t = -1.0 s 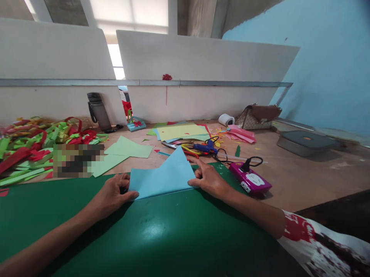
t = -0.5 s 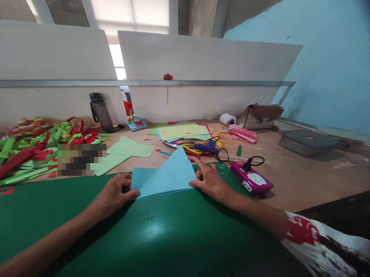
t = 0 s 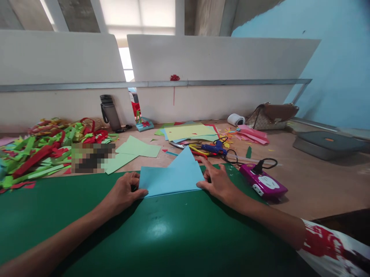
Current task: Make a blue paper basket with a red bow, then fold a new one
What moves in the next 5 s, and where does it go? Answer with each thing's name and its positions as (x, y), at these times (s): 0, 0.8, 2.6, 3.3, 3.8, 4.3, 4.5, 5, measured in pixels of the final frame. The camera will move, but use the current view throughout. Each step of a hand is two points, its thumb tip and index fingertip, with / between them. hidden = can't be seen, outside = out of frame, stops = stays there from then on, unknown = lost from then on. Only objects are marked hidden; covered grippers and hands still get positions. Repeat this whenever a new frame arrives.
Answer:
folded blue paper sheet: (176, 175) (178, 173) (178, 175) (179, 178) (177, 177) (183, 168) (182, 172) (180, 177)
left hand: (148, 190)/(136, 196) (141, 192)/(172, 187) unknown
right hand: (199, 182)/(196, 158) (196, 188)/(175, 189) (212, 188)/(193, 191) (231, 191)/(205, 190) (226, 188)/(208, 189) (190, 201)/(184, 187) (194, 213)/(188, 186) (203, 207)/(200, 182)

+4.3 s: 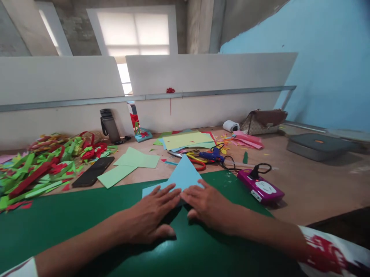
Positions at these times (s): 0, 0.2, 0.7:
folded blue paper sheet: (181, 178) (181, 183) (179, 187)
left hand: (172, 238)/(182, 200) (174, 245)/(184, 203) (158, 233)/(168, 208)
right hand: (190, 212)/(183, 198) (195, 226)/(187, 196) (203, 218)/(199, 191)

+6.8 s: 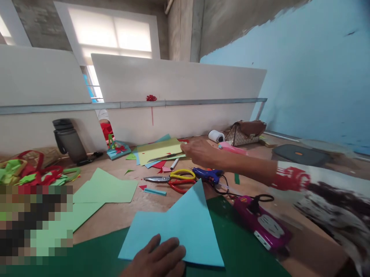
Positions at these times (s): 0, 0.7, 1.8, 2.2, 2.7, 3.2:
folded blue paper sheet: hidden (160, 264) (140, 241) (139, 237) (143, 242) (142, 237)
craft knife: hidden (154, 201) (178, 187) (187, 205) (185, 205) (188, 209)
right hand: (191, 154)/(185, 153) (181, 218)/(176, 212) (189, 202)/(188, 203) (195, 210)/(187, 205) (198, 206)/(191, 206) (201, 209)/(195, 213)

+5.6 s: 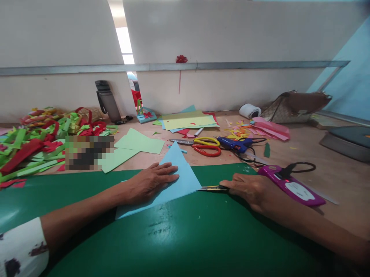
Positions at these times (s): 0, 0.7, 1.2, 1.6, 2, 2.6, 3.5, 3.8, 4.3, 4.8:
craft knife: hidden (209, 190) (206, 191) (201, 192) (197, 192) (191, 195) (179, 198) (175, 199) (165, 203) (159, 205)

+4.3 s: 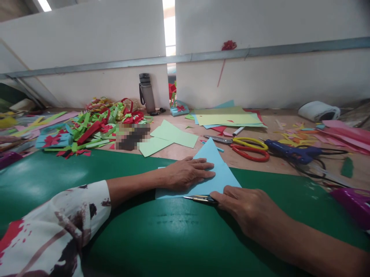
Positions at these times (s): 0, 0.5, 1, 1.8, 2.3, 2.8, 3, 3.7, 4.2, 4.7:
folded blue paper sheet: (207, 176) (208, 175) (210, 175) (210, 176) (207, 179) (209, 177) (208, 177) (206, 176) (199, 180) (199, 180)
craft knife: (203, 199) (196, 200) (182, 201) (169, 203) (228, 164) (242, 152) (246, 153) (262, 157) stops
blue paper strip: hidden hidden hidden hidden hidden hidden hidden hidden (197, 169) (170, 137)
right hand: (224, 200)/(215, 203) (212, 203)/(205, 204) (199, 204)/(192, 205) (189, 205)/(180, 205) (251, 180)/(232, 166) (253, 162)/(242, 147) (248, 156)/(242, 146) (227, 169)/(225, 167) (234, 151)/(231, 149) (230, 156)/(228, 146)

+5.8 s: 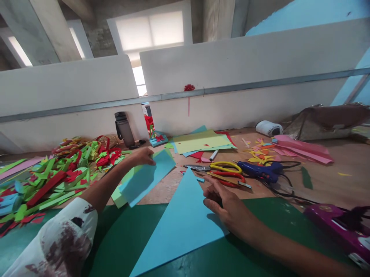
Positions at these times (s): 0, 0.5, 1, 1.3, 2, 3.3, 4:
folded blue paper sheet: (183, 223) (183, 223) (183, 223) (187, 221) (190, 204) (198, 206) (199, 210)
blue paper strip: (148, 177) (142, 177) (141, 187) (142, 191) stops
light green paper strip: (169, 153) (160, 170) (141, 170) stops
left hand: (156, 162)/(155, 161) (149, 164)/(150, 164) (153, 166)/(152, 162) (179, 208)/(184, 199) (196, 234)/(191, 239) (201, 241)/(206, 243) (209, 246)/(212, 232)
right hand: (205, 199)/(201, 178) (205, 200)/(200, 180) (206, 202)/(199, 182) (219, 230)/(219, 231) (228, 230)/(226, 234) (226, 209)/(213, 203) (226, 207)/(218, 217)

